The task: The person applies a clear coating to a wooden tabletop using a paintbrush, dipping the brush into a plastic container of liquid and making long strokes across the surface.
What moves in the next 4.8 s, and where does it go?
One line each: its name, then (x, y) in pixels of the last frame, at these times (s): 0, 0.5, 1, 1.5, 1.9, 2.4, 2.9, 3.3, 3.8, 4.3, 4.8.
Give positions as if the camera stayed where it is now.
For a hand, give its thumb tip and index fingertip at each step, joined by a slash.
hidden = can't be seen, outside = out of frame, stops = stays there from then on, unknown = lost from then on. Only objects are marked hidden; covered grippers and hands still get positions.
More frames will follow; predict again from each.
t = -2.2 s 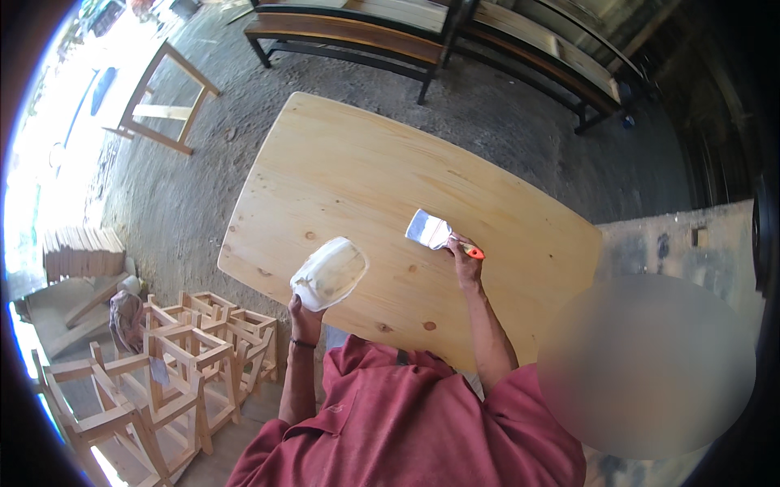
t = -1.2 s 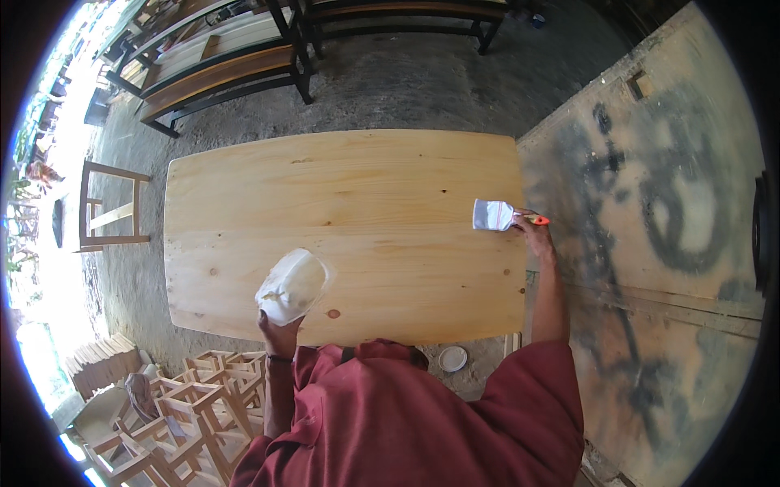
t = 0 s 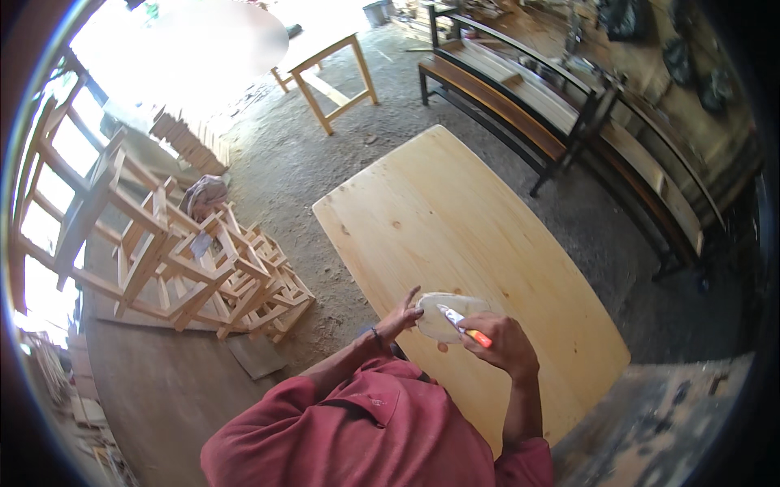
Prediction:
paintbrush with orange handle: (463, 325) (422, 280) (414, 244) (408, 212) (406, 220) (392, 182) (404, 197) (431, 234) (470, 284) (515, 345) (561, 410)
translucent white plastic container: (451, 317) (422, 292) (382, 244) (347, 236) (335, 239) (333, 234) (332, 233) (345, 241) (372, 261) (414, 288) (447, 314)
left hand: (421, 309)/(417, 289) (391, 284)/(391, 273) (347, 247)/(365, 244) (316, 241)/(333, 240) (305, 243)/(321, 243) (303, 237)/(319, 236) (301, 236)/(318, 236) (312, 243)/(330, 242) (336, 261)/(352, 256) (379, 280)/(394, 274) (418, 300)/(433, 295)
right hand: (466, 336)/(464, 324) (425, 291)/(425, 277) (423, 263)/(428, 251) (420, 217)/(420, 212) (412, 224)/(417, 223) (398, 183)/(404, 184) (410, 200)/(415, 200) (438, 239)/(442, 239) (478, 291)/(480, 290) (521, 354)/(522, 351) (566, 418)/(568, 413)

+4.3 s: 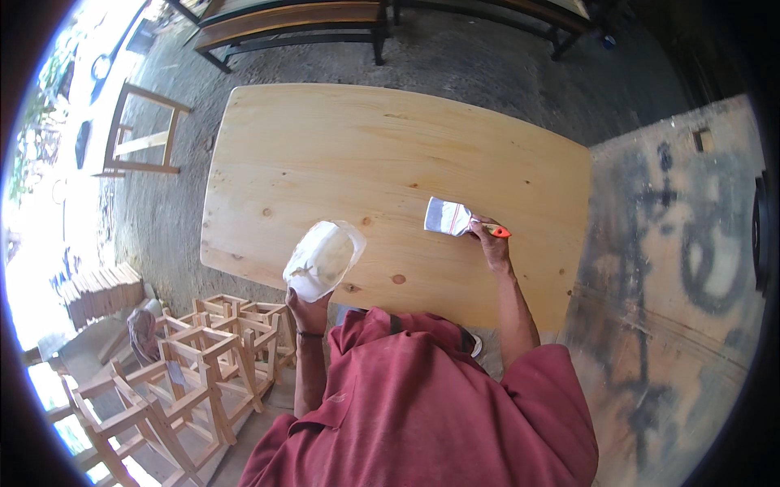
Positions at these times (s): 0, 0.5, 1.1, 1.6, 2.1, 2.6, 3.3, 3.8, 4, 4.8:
paintbrush with orange handle: (462, 220) (556, 241) (611, 249) (435, 286) (324, 277) (250, 277) (271, 222) (264, 217) (275, 221) (236, 200)
translucent white plastic container: (323, 259) (370, 257) (376, 257) (382, 262) (340, 264) (275, 258) (253, 280) (236, 297) (235, 295) (230, 300)
left hand: (287, 286)/(298, 261) (329, 276)/(344, 251) (339, 272)/(353, 249) (341, 282)/(342, 253) (305, 285)/(306, 260) (252, 285)/(256, 266) (238, 313)/(250, 290) (223, 327)/(235, 306) (223, 326)/(235, 306) (219, 331)/(230, 311)
right hand: (475, 225)/(474, 220) (566, 247)/(566, 240) (617, 255)/(617, 249) (460, 300)/(456, 285) (334, 283)/(326, 273) (265, 285)/(252, 274) (285, 221)/(281, 213) (271, 218)/(275, 210) (278, 221)/(285, 212) (241, 199)/(245, 191)

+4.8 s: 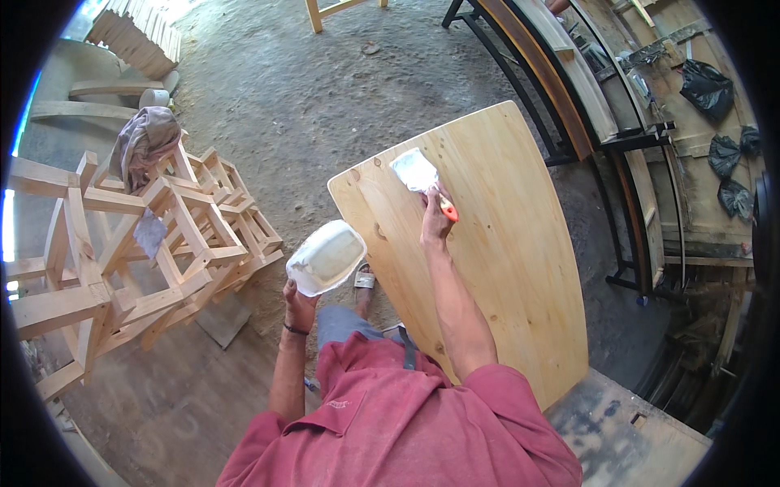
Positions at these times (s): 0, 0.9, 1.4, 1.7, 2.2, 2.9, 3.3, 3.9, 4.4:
paintbrush with orange handle: (423, 180) (472, 295) (491, 347) (501, 370) (518, 412) (534, 434) (550, 377) (449, 196) (438, 181)
translucent white plastic container: (325, 257) (374, 296) (415, 326) (441, 336) (475, 354) (447, 334) (413, 324) (340, 290) (320, 275)
left hand: (288, 281)/(301, 257) (336, 319)/(346, 289) (383, 347)/(387, 316) (412, 354)/(417, 323) (459, 371)/(460, 339) (424, 356)/(425, 323) (379, 344)/(386, 313) (302, 319)/(311, 288) (281, 302)/(291, 274)
right hand: (433, 190)/(437, 184) (479, 308)/(479, 300) (495, 358)/(496, 350) (505, 381)/(506, 374) (522, 420)/(523, 414) (536, 440)/(538, 437) (546, 388)/(554, 382) (469, 200)/(468, 199) (453, 189)/(451, 185)

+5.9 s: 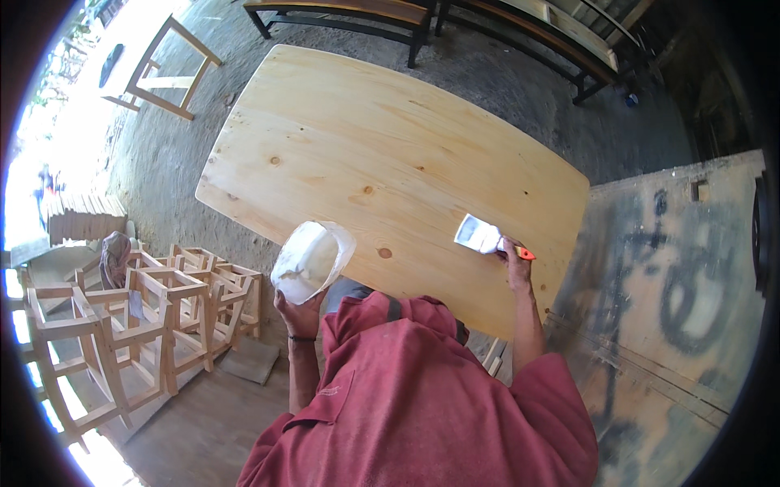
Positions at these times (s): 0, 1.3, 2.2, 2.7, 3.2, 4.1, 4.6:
paintbrush with orange handle: (490, 240) (584, 307) (365, 408) (361, 375) (361, 371) (330, 367) (287, 247)
translucent white plastic container: (312, 262) (355, 273) (357, 351) (358, 359) (357, 359) (327, 305) (269, 258)
left hand: (274, 291)/(287, 265) (309, 298)/(326, 265) (338, 381)/(326, 354) (352, 391)/(325, 357) (354, 389)/(323, 357) (306, 342)/(306, 314) (255, 296)/(270, 275)
right hand: (507, 242)/(506, 237) (585, 315)/(590, 307) (370, 409)/(377, 401) (355, 375)/(365, 369) (358, 373)/(365, 366) (346, 378)/(342, 372) (312, 245)/(306, 234)

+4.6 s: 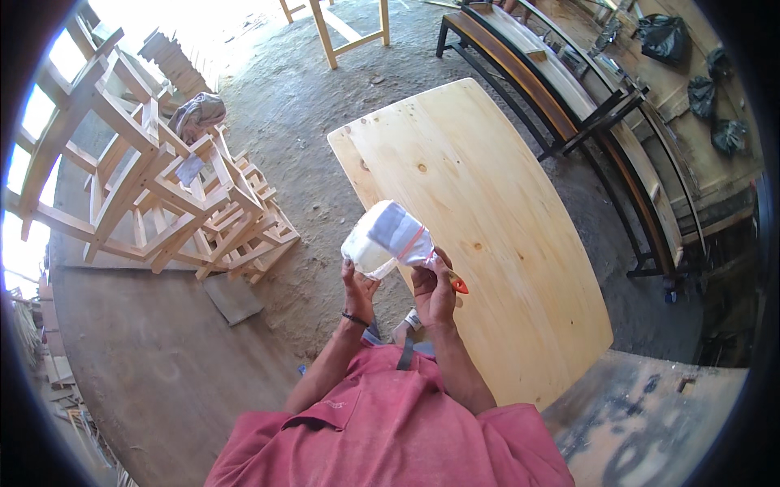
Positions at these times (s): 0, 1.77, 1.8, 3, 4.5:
paintbrush with orange handle: (416, 246) (384, 148) (385, 151) (473, 316) (563, 428)
translucent white plastic container: (375, 241) (299, 181) (300, 182) (380, 293) (446, 313)
left hand: (346, 262)/(356, 252) (268, 191)/(282, 192) (268, 191)/(283, 192) (343, 298)/(356, 287) (412, 311)/(419, 294)
right hand: (442, 260)/(437, 248) (390, 150)/(396, 151) (391, 153)/(397, 153) (479, 327)/(480, 321) (558, 444)/(562, 437)

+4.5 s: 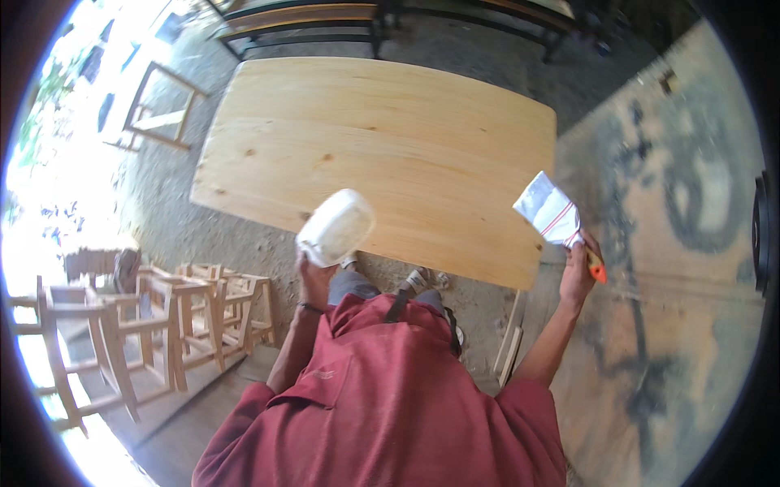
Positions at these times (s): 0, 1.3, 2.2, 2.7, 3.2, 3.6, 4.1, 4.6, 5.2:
paintbrush with orange handle: (563, 224) (264, 215) (251, 206) (234, 197) (240, 200) (206, 190) (219, 193) (251, 204) (307, 215)
translucent white plastic container: (336, 228) (276, 215) (236, 223) (214, 252) (214, 261) (215, 269) (214, 271) (225, 268) (256, 286)
left hand: (297, 250)/(307, 234) (263, 244)/(254, 233) (223, 250)/(235, 245) (204, 278)/(216, 271) (205, 286)/(217, 279) (206, 295)/(218, 288) (205, 297)/(217, 289) (215, 296)/(227, 287) (243, 317)/(256, 303)
right hand: (574, 245)/(574, 234) (259, 214)/(270, 205) (261, 200)/(263, 193) (237, 196)/(242, 187) (242, 201)/(247, 193) (208, 189)/(212, 185) (222, 193)/(225, 189) (256, 206)/(260, 201) (314, 218)/(319, 212)

